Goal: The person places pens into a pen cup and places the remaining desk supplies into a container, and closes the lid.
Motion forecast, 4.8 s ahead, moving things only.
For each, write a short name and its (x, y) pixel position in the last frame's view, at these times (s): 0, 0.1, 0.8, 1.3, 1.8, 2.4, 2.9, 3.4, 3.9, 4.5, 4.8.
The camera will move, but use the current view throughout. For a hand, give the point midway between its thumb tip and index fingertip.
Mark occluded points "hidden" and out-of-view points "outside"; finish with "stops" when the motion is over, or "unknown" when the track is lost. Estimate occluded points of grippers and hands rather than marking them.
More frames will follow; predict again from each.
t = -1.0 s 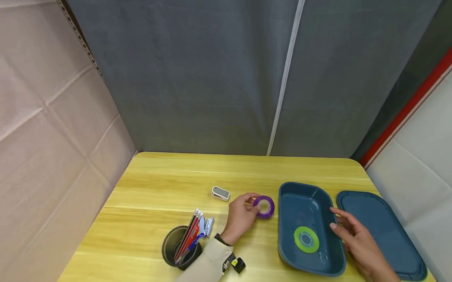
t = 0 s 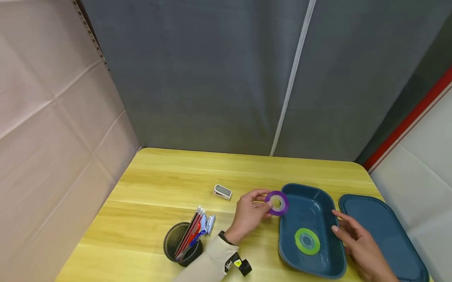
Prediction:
purple tape roll: (277, 203) (279, 204) (289, 205) (289, 206) (295, 220) stops
left hand: (273, 199) (275, 200) (289, 201) (291, 201) (291, 202) (287, 201) (277, 195) (258, 188) (240, 183) (224, 184) (225, 187)

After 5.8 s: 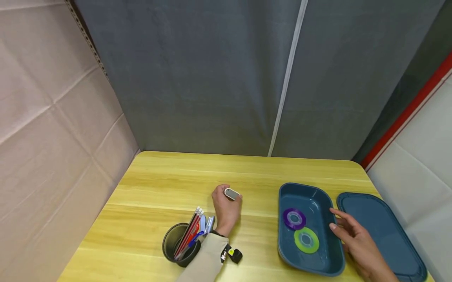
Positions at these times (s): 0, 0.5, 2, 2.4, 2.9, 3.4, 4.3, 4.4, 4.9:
pale pink mini stapler: (232, 194) (236, 193) (259, 190) (269, 189) (284, 192) (298, 196) (305, 203) (308, 202) (308, 207)
left hand: (236, 193) (236, 194) (260, 190) (270, 190) (286, 194) (300, 197) (306, 198) (305, 197) (302, 195)

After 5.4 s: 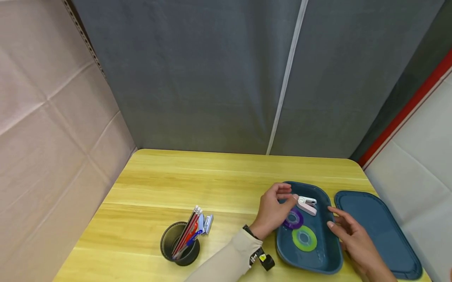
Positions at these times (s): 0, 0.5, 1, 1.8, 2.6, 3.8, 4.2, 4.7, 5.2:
light blue mini stapler: (206, 224) (206, 224) (206, 224) (206, 224) hidden (220, 220) (228, 219) (232, 219) (235, 217)
left hand: (296, 193) (290, 192) (276, 194) (241, 204) (224, 206) (225, 215) (232, 217) stops

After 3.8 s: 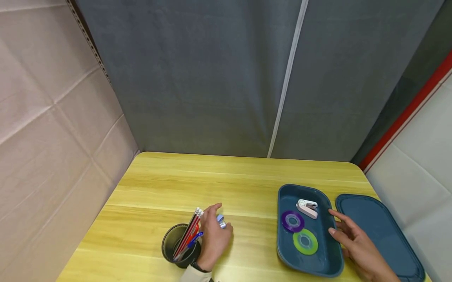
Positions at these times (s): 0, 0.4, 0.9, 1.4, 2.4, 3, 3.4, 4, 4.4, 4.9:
light blue mini stapler: (221, 222) (229, 221) (232, 221) (235, 219) (241, 209) (254, 204) (271, 209) (301, 226) (309, 234) (309, 239)
left hand: (226, 217) (233, 220) (235, 223) (236, 221) (240, 210) (255, 206) (271, 212) (303, 227) (314, 236) (316, 239)

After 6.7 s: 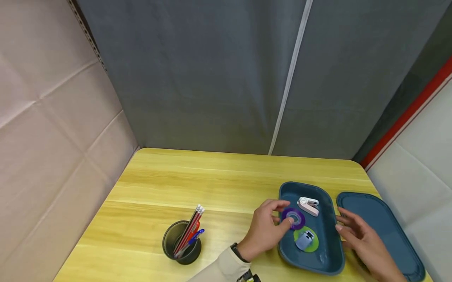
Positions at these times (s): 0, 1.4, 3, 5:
dark teal container lid: (381, 233) (378, 235) (370, 233) hidden
left hand: (294, 213) (289, 226) stops
right hand: (339, 216) (407, 236) (410, 243) unknown

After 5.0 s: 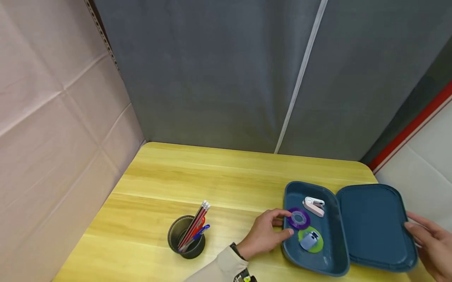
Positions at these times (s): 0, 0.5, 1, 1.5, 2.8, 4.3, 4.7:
dark teal container lid: hidden (376, 227) (377, 229) (370, 228) (340, 222) (331, 226) (330, 226)
left hand: (293, 226) (294, 226) (294, 226) (294, 226) (317, 215) (315, 222) (312, 222)

